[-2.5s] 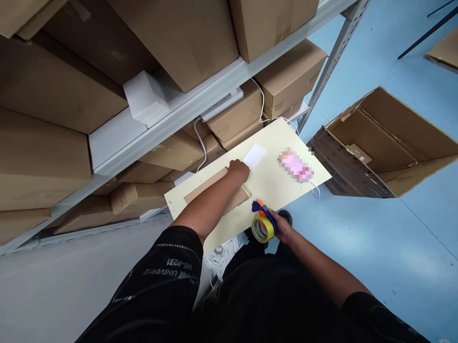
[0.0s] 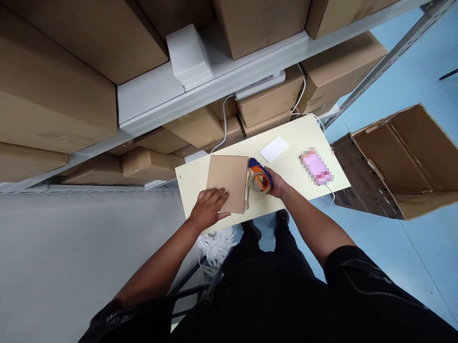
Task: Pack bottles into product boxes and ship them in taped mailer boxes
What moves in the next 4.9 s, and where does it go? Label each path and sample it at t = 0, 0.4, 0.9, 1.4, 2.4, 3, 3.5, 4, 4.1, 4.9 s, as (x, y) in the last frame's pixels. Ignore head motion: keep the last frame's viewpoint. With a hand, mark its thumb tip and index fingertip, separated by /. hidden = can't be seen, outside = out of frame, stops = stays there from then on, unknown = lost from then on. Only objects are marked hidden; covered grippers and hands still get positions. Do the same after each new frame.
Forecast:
flat brown mailer box: (228, 183) (223, 177) (225, 190) (223, 188) (224, 181) (217, 182) (215, 181) (213, 181) (213, 183) (211, 189)
orange and blue tape dispenser: (259, 177) (257, 180) (265, 193) (267, 214) hidden (265, 183) (253, 204) (248, 219) (246, 225) (282, 184)
left hand: (227, 212)/(230, 192) (237, 206)/(229, 181) (238, 214)/(231, 187) (241, 205)/(226, 180) (244, 207)/(229, 187) (231, 202)/(224, 176) (237, 192)/(218, 176) (237, 191)/(217, 175) unknown
right hand: (263, 168)/(255, 175) (262, 173)/(256, 180) (267, 182)/(260, 188) (271, 199)/(263, 205) unknown

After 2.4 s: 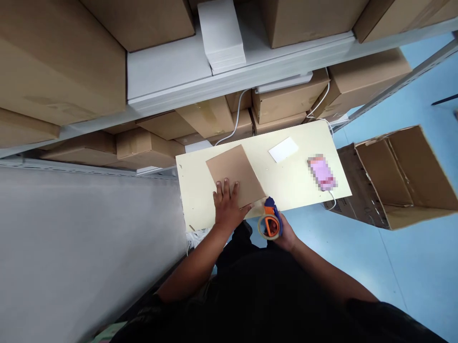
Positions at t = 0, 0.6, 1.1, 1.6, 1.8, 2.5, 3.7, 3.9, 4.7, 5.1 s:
flat brown mailer box: (235, 177) (227, 178) (226, 177) (225, 176) (225, 177) (226, 180) (231, 190) (238, 184) stops
orange and blue tape dispenser: hidden (274, 183) (260, 204) (254, 219) (252, 224) (291, 186) (287, 183) (294, 181) stops
left hand: (251, 206)/(238, 184) (238, 199)/(233, 172) (245, 190)/(226, 171) (245, 189)/(226, 170) unknown

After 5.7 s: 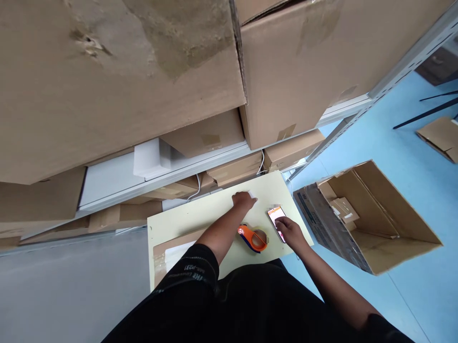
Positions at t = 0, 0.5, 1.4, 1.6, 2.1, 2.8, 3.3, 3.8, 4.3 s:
white shipping label: (250, 196) (238, 200) (243, 202) (238, 201) (226, 203) (192, 207) (176, 239) (143, 285) (156, 281)
left hand: (257, 198)/(247, 199) (254, 203)/(253, 202) (236, 197)/(238, 196) (222, 199)/(223, 201) (215, 203)/(216, 208) (174, 219)/(177, 227) (106, 332)/(123, 314) outside outside
right hand: (276, 221)/(274, 224) (280, 224)/(278, 226) (265, 226)/(263, 227) (257, 221)/(257, 220) (236, 203)/(232, 193) (222, 211)/(222, 196) (145, 274)/(160, 272) outside/(118, 323) outside/(107, 316)

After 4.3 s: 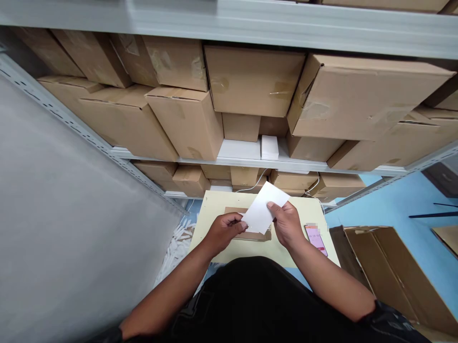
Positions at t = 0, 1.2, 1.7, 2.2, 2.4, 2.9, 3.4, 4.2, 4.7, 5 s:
white shipping label: (264, 208) (259, 238) (258, 214) (255, 216) (253, 219) (251, 215) (230, 206) (242, 217) (245, 199) (246, 216)
left hand: (247, 223)/(245, 227) (239, 218)/(237, 221) (232, 207)/(234, 214) (239, 213)/(238, 221) (239, 210)/(240, 218) (238, 205)/(239, 213) (243, 215)/(247, 218) (203, 234)/(204, 237) (172, 259)/(169, 262) (230, 219)/(231, 228)
right hand: (269, 202)/(266, 199) (255, 226)/(252, 225) (264, 213)/(258, 209) (264, 216)/(257, 208) (261, 219)/(254, 211) (259, 220)/(250, 210) (245, 220)/(241, 211) (254, 203)/(255, 207) (261, 209)/(262, 212) (261, 222)/(262, 219)

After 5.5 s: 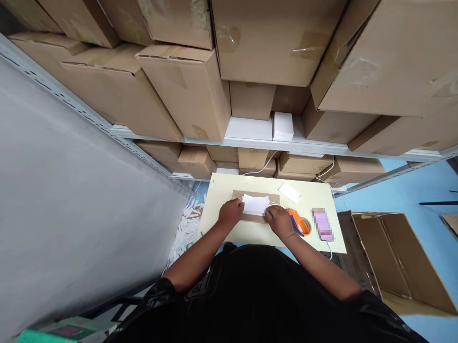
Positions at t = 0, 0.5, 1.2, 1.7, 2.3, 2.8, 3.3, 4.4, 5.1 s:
flat brown mailer box: (256, 208) (256, 208) (260, 201) (369, 201) outside (429, 249) (429, 249) hidden hidden
white shipping label: (255, 205) (255, 205) (257, 201) (357, 197) outside (453, 250) (453, 250) hidden hidden
left hand: (243, 204)/(241, 209) (243, 206)/(245, 197) (236, 201)/(238, 197) (330, 182)/(326, 177) outside outside/(450, 214) (395, 205)/(379, 208) (237, 308)/(236, 295) outside
right hand: (267, 211)/(266, 213) (266, 210)/(265, 201) (283, 204)/(279, 203) (427, 231)/(391, 217) outside outside unknown

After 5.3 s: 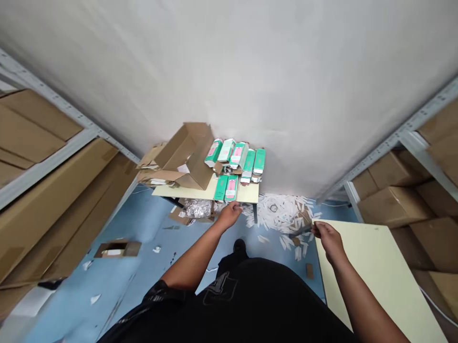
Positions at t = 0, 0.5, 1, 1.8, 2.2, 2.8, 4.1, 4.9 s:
green product box with pink bottle picture: (226, 151) (226, 151) (225, 148) (218, 145) (215, 143) (226, 151) (388, 290) (402, 302)
left hand: (242, 208)/(240, 206) (219, 163)/(215, 155) (229, 161)/(222, 149) (217, 155)/(213, 147) (210, 154)/(208, 144) (215, 161)/(217, 149) (390, 289)/(398, 281) (414, 310)/(436, 310)
right hand: (316, 223)/(313, 224) (266, 198)/(266, 201) (265, 200)/(265, 205) (264, 202)/(264, 206) (255, 196)/(256, 200) (233, 151)/(233, 156) (370, 284)/(388, 294) (364, 280)/(389, 300)

